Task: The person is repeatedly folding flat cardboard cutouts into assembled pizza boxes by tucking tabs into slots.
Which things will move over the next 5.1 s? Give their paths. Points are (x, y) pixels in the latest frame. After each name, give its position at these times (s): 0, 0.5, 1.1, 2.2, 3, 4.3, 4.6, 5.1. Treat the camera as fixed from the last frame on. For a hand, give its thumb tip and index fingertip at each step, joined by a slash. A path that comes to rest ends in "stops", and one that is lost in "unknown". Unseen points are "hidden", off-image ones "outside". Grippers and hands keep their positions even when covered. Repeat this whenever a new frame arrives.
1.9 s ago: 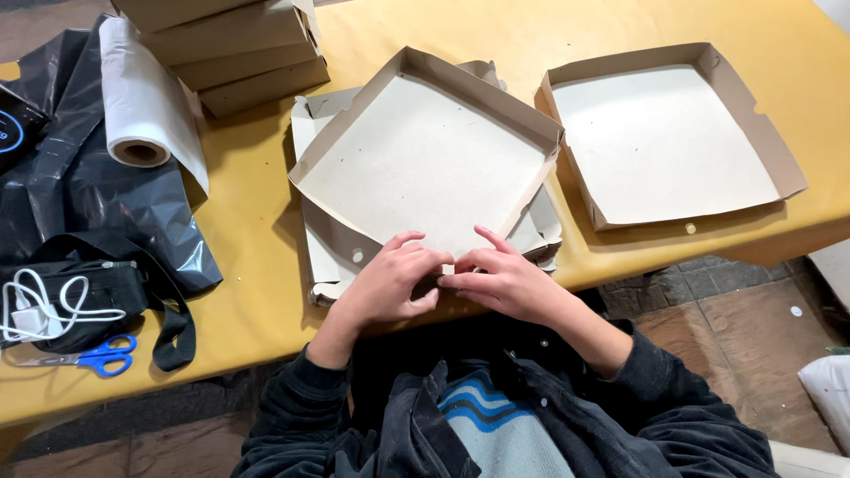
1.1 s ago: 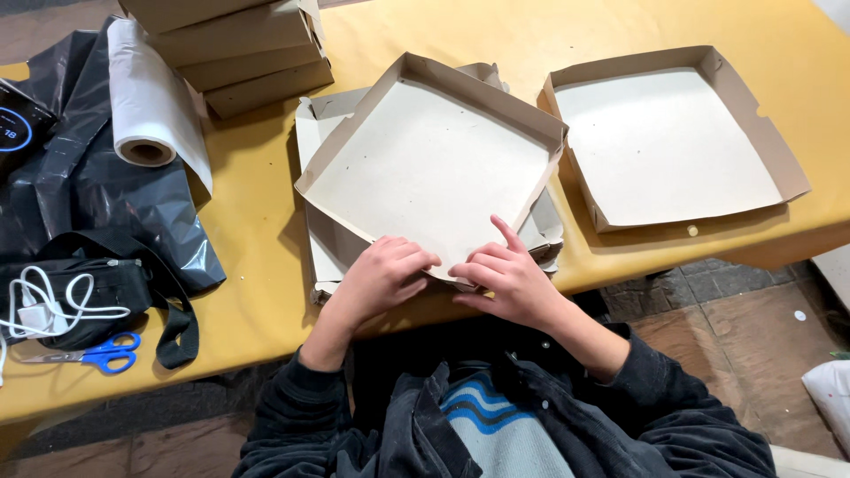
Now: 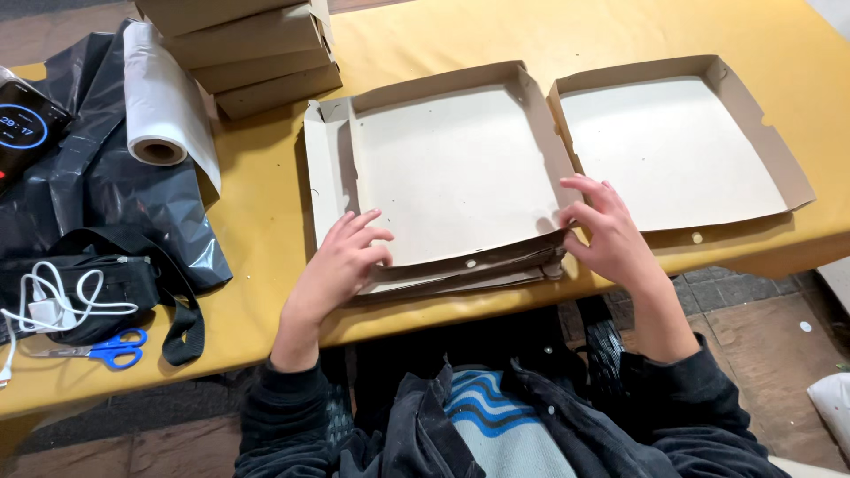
cardboard pizza box tray: (452, 173) (452, 174) (440, 166) (457, 165) (669, 160) (670, 141) (670, 136) (665, 132)
left hand: (374, 267)/(384, 266) (418, 280)/(436, 280) (420, 262)/(421, 250) (482, 259)/(485, 238) (589, 260)/(590, 253) (614, 229)/(613, 220) (617, 223)/(612, 222) (609, 215)/(611, 217)
right hand: (565, 238)/(565, 226) (563, 209)/(567, 177) (527, 230)/(522, 198) (559, 254)/(579, 239) (830, 217)/(845, 208) (835, 146)/(816, 143) outside/(816, 147) (807, 175)/(795, 146)

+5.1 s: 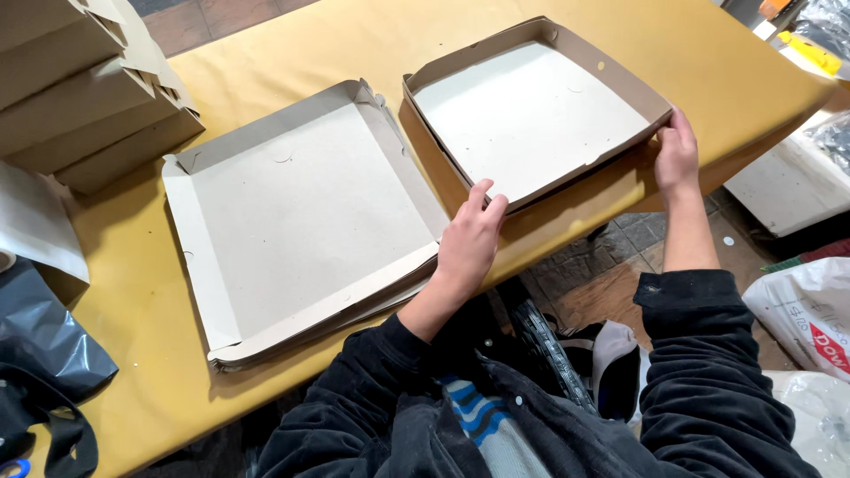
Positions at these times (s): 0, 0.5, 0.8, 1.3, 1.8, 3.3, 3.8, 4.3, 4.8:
cardboard pizza box tray: (300, 220) (300, 220) (300, 220) (300, 220) (299, 224) (281, 220) (290, 220) (290, 219) (296, 215)
left hand: (493, 214)/(496, 215) (483, 213)/(503, 199) (502, 234)/(504, 200) (393, 295)/(386, 273) (358, 301)/(359, 294) (340, 278)/(338, 278) (349, 284)/(346, 280) (300, 306)/(287, 292) (234, 352)/(232, 343)
right hand: (666, 128)/(651, 102) (659, 127)/(671, 102) (654, 159)/(673, 135) (504, 213)/(496, 205) (455, 245)/(433, 230) (413, 234)/(401, 210) (420, 235)/(410, 215) (423, 253)/(419, 246) (432, 240)/(425, 235)

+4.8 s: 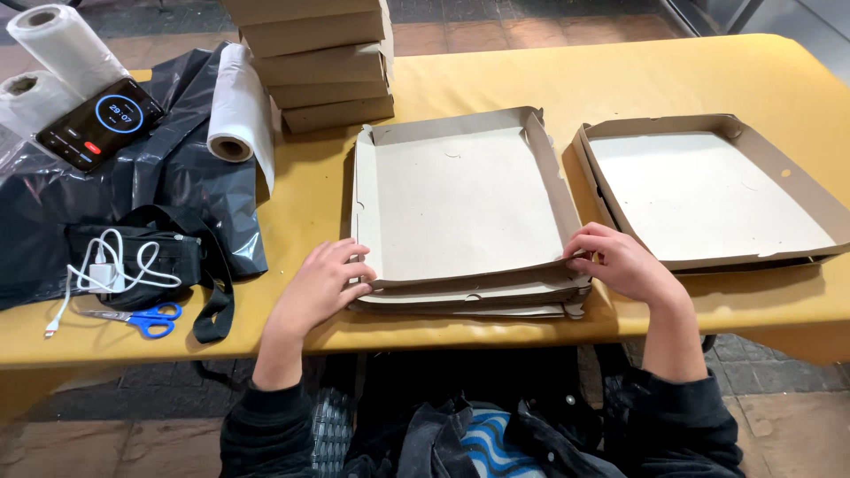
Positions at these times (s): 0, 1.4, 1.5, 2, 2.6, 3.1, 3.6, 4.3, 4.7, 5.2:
cardboard pizza box tray: (461, 202) (437, 200) (437, 201) (437, 200) (436, 196) (437, 197) (460, 199) (456, 202) (449, 198) (458, 185)
left hand: (368, 290)/(368, 283) (451, 310)/(469, 299) (450, 308)/(472, 290) (450, 308)/(475, 263) (442, 312)/(473, 267) (445, 304)/(467, 268) (393, 280)/(395, 270) (404, 292)/(410, 300) (446, 301)/(465, 300) (459, 294)/(484, 267)
right hand: (573, 267)/(567, 260) (525, 276)/(512, 238) (511, 285)/(496, 256) (462, 322)/(461, 317) (453, 306)/(450, 299) (458, 311)/(466, 297) (552, 286)/(549, 278) (593, 241)/(584, 217) (560, 249)/(545, 220) (478, 297)/(469, 287)

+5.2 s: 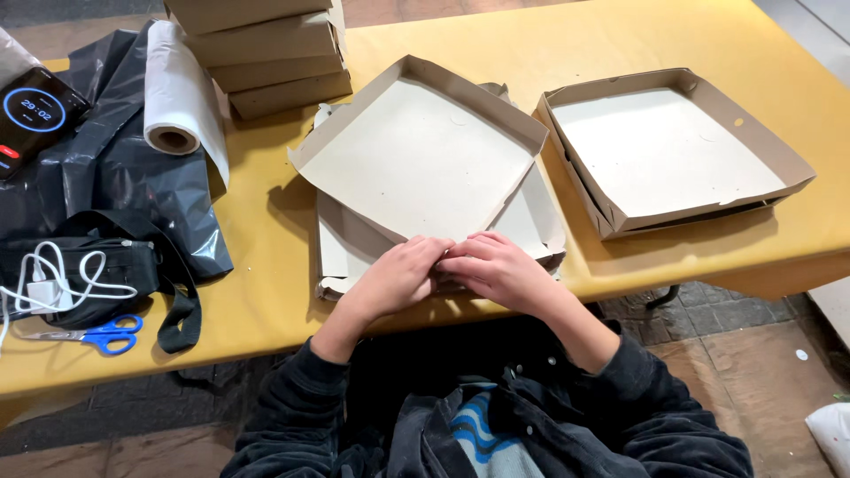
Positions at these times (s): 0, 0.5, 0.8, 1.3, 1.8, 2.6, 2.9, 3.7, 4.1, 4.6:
cardboard pizza box tray: (421, 162) (421, 158) (421, 158) (428, 163) (457, 170) (433, 182) (428, 177) stops
left hand: (432, 274)/(455, 244) (440, 277)/(456, 236) (439, 273)/(455, 236) (413, 258)/(424, 238) (365, 255)/(368, 247) (443, 298)/(456, 299) (435, 282)/(452, 271) (428, 281)/(452, 253) (428, 285)/(451, 262) (438, 288)/(434, 272)
right hand: (451, 275)/(441, 266) (441, 265)/(439, 261) (439, 269)/(436, 258) (457, 265)/(456, 253) (547, 254)/(545, 249) (534, 208)/(536, 193) (469, 283)/(461, 264) (445, 283)/(441, 274) (440, 280)/(436, 271) (450, 281)/(449, 265)

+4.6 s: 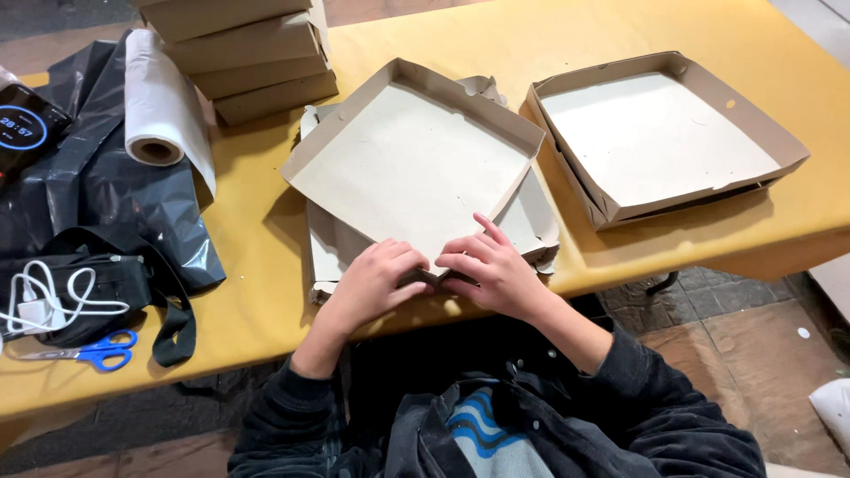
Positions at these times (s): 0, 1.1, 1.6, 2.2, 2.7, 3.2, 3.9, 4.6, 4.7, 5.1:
cardboard pizza box tray: (414, 167) (508, 118) (653, 80) (654, 110) (645, 120) stops
left hand: (429, 286)/(424, 270) (518, 252)/(500, 246) (615, 196)/(608, 191) (629, 194)/(607, 189) (620, 223)/(624, 183) (523, 253)/(528, 217) (417, 286)/(419, 264) (402, 278)/(403, 270) (402, 276)/(405, 270) (400, 267)/(406, 268)
right hand: (440, 280)/(438, 263) (705, 143)/(703, 117) (818, 138)/(833, 115) (802, 143)/(814, 126) (792, 145)/(817, 129) (670, 150)/(688, 121) (507, 267)/(497, 245) (540, 257)/(519, 229) (542, 255)/(523, 227) (539, 246)/(525, 219)

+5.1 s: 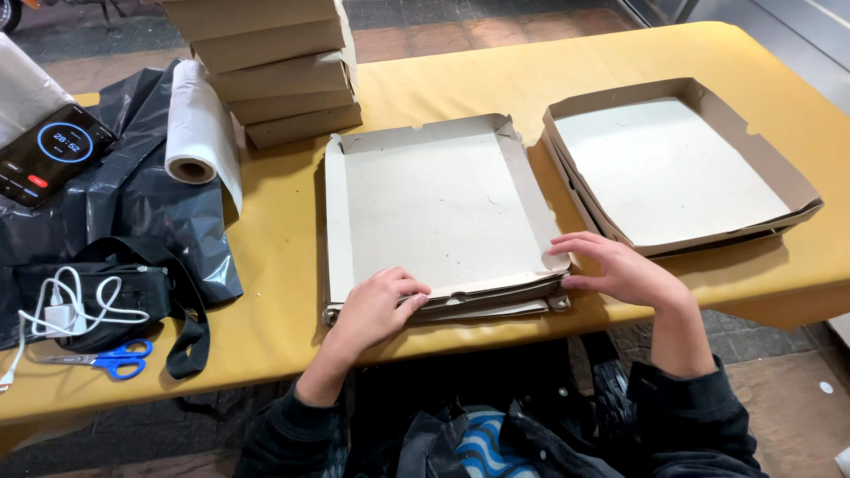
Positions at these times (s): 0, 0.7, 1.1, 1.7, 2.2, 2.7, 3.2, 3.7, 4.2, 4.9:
cardboard pizza box tray: (436, 210) (437, 202) (436, 201) (434, 201) (435, 201) (439, 201) (436, 208) (415, 215) (416, 211) (419, 208)
left hand: (424, 297)/(429, 298) (425, 273)/(419, 275) (420, 268)/(413, 270) (417, 265)/(411, 269) (422, 267)/(416, 271) (411, 295)/(405, 281) (380, 313)/(388, 311) (449, 337)/(448, 328) (441, 322)/(447, 304) (441, 322)/(455, 299)
right hand: (562, 284)/(548, 256) (565, 263)/(561, 239) (569, 244)/(562, 231) (558, 232)/(542, 226) (544, 235)/(531, 215) (561, 222)/(571, 198) (569, 217)/(580, 210) (518, 249)/(523, 227) (456, 338)/(437, 323) (447, 329)/(441, 324)

